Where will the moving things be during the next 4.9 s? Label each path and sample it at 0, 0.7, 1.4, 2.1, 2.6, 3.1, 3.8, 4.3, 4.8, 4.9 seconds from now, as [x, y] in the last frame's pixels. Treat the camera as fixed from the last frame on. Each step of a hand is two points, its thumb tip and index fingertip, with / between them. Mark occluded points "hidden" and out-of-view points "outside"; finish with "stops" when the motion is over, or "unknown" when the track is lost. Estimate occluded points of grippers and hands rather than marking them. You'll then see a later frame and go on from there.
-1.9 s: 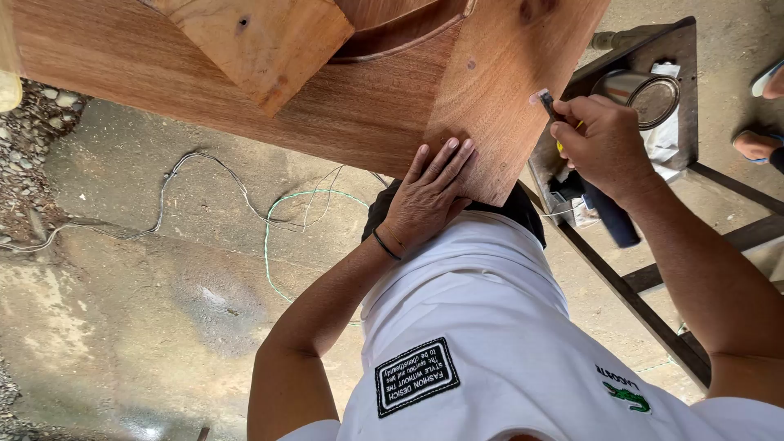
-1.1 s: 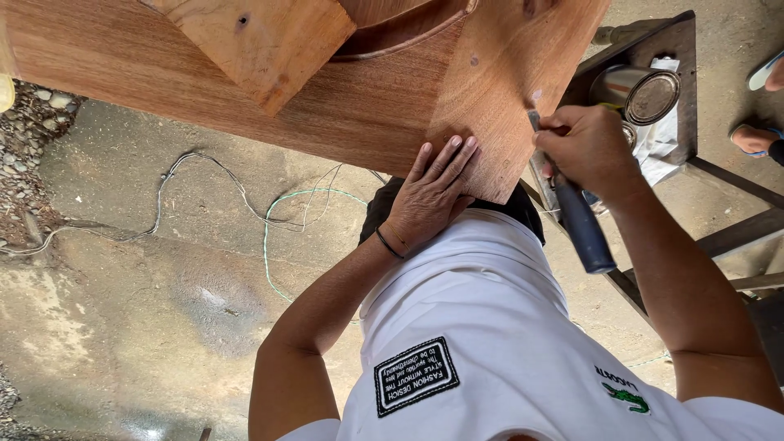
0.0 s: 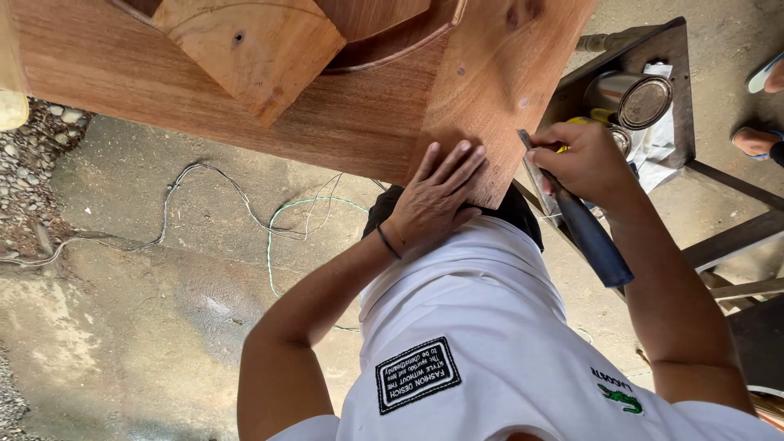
chisel with dark blue handle: [567, 205] [624, 224] [618, 218] [510, 157] [365, 28] outside [546, 201] [555, 208] [566, 208] [564, 206]
left hand: [482, 211]/[490, 163] [507, 181]/[542, 133] [460, 147]/[442, 84] [416, 191]/[415, 201] [287, 115]/[223, 100] [290, 109]/[229, 93] [298, 102]/[237, 91] stops
right hand: [533, 156]/[528, 144] [598, 172]/[597, 162] [595, 171]/[594, 158] [468, 133]/[459, 115] [302, 14]/outside outside [513, 187]/[501, 172] [523, 190]/[517, 172] stops

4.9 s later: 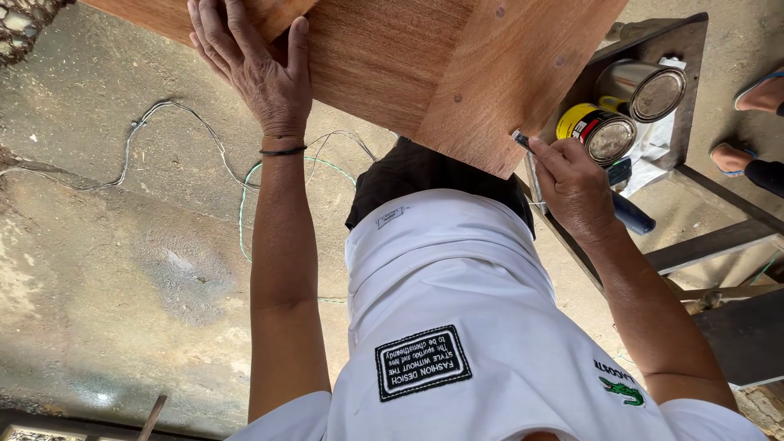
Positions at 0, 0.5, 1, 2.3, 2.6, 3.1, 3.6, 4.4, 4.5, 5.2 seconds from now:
chisel with dark blue handle: [581, 180] [603, 149] [576, 191] [538, 202] [590, 195] [623, 132] [652, 138] [551, 208] [545, 207] [477, 193]
left hand: [300, 19]/outside [301, 19]/outside [300, 19]/outside [302, 20]/outside [302, 21]/outside [305, 21]/outside [302, 22]/outside [305, 15]/outside [304, 13]/outside [325, 113]/[317, 75]
right hand: [537, 157]/[532, 136] [549, 146]/[533, 131] [537, 160]/[532, 147] [522, 166]/[523, 154] [539, 164]/[534, 149] [558, 138]/[542, 133] [574, 134]/[552, 124] [532, 151]/[530, 151] [529, 148]/[527, 146] [507, 145]/[512, 144]

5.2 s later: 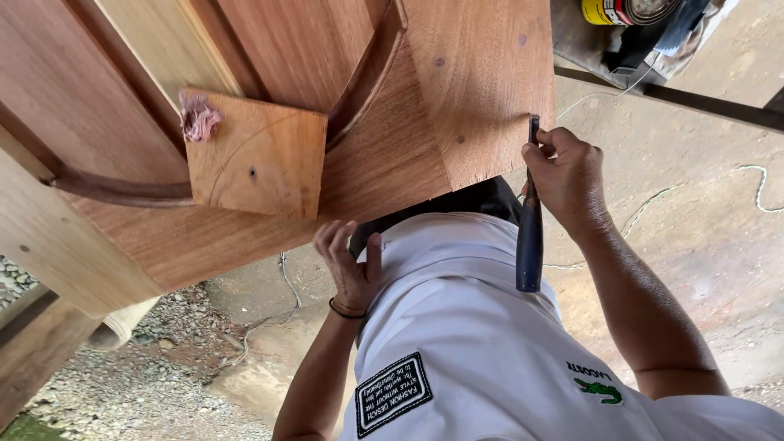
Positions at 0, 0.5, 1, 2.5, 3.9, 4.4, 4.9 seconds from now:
chisel with dark blue handle: [532, 202] [552, 206] [557, 212] [632, 191] [674, 140] [572, 193] [589, 215]
left hand: [377, 237]/[354, 224] [398, 210]/[392, 193] [400, 201]/[394, 181] [539, 178]/[547, 117] [488, 155]/[458, 107] stops
right hand: [527, 148]/[532, 137] [540, 149]/[541, 139] [537, 154]/[537, 148] [617, 146]/[617, 134] [594, 134]/[575, 132] [544, 144]/[550, 153] [536, 176]/[539, 183]

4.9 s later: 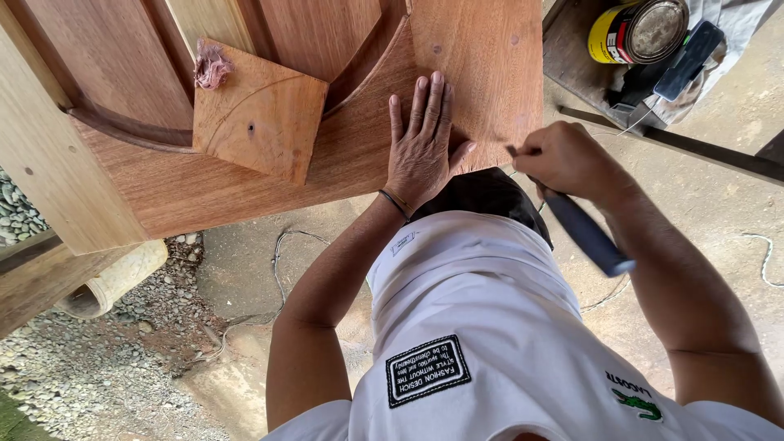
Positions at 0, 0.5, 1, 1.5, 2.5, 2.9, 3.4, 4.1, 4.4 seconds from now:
chisel with dark blue handle: [564, 207] [622, 218] [623, 216] [636, 205] [617, 169] [567, 164] [444, 211] [294, 263] [256, 253]
left hand: [476, 141]/[450, 87] [513, 140]/[521, 82] [529, 75]/outside outside [464, 160]/[432, 113] [488, 195]/[450, 145] [351, 230]/[314, 200] [156, 237]/[110, 223] [160, 229]/[110, 217]
right hand: [516, 163]/[519, 172] [586, 163]/[583, 156] [593, 162]/[589, 151] [605, 150]/[599, 137] [578, 117]/[571, 106] [526, 118]/[515, 111] [404, 172]/[398, 170] [261, 225]/[260, 226] [221, 218]/[220, 217]

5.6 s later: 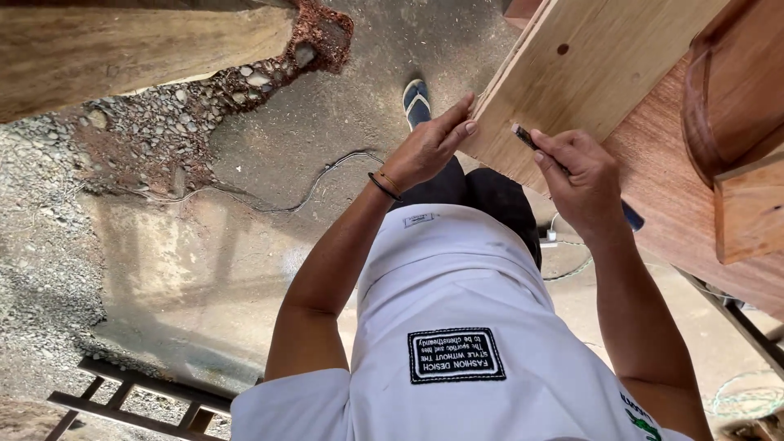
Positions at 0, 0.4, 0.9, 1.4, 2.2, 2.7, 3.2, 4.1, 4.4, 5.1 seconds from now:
chisel with dark blue handle: [576, 175] [576, 167] [562, 172] [544, 181] [516, 208] [516, 205] [537, 225] [582, 139] [647, 149] [666, 162]
left hand: [477, 124]/[477, 91] [473, 123]/[475, 94] [471, 122]/[473, 94] [472, 122]/[475, 94] [473, 123]/[474, 92] [474, 121]/[475, 93] [474, 122]/[475, 89] [501, 156]/[494, 63] [488, 167]/[493, 78] [519, 221]/[569, 183]
right hand: [535, 150]/[531, 132] [531, 146]/[525, 128] [524, 146]/[524, 128] [519, 148]/[521, 131] [507, 157]/[511, 143] [507, 146]/[512, 135] [509, 162]/[508, 156] [581, 93]/[578, 75] [663, 99]/[654, 87] [651, 118]/[664, 96]

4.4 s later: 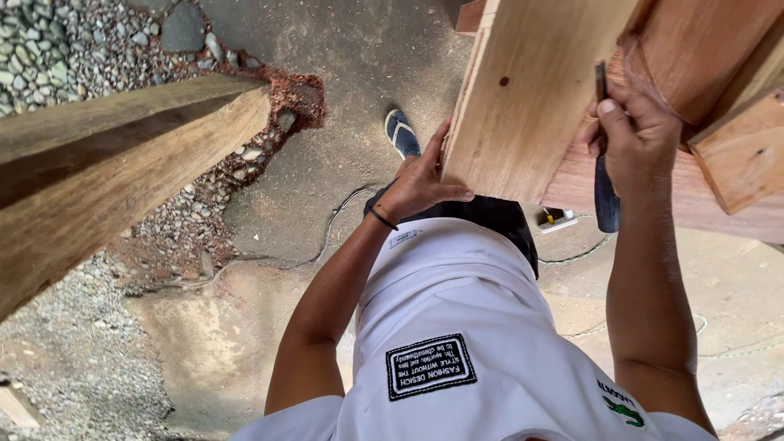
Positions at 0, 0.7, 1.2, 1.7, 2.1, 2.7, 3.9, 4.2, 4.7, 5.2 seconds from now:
chisel with dark blue handle: [605, 147] [628, 152] [622, 152] [600, 174] [593, 170] [651, 204] [606, 231] [591, 221] [596, 216] [650, 202]
left hand: [471, 196]/[451, 118] [516, 233]/[548, 190] [513, 236]/[543, 194] [511, 236]/[545, 196] [512, 233]/[542, 194] [544, 217]/[560, 182] [519, 267]/[526, 238] [503, 262]/[503, 237] [503, 263]/[500, 238] [494, 259]/[493, 236]
right hand: [604, 102]/[592, 93] [600, 117]/[605, 97] [596, 116]/[597, 97] [588, 127]/[583, 111] [583, 114]/[582, 104] [616, 141]/[612, 148] [572, 199]/[575, 182] [558, 193]/[558, 176] [556, 187]/[550, 177] [579, 184]/[570, 171]

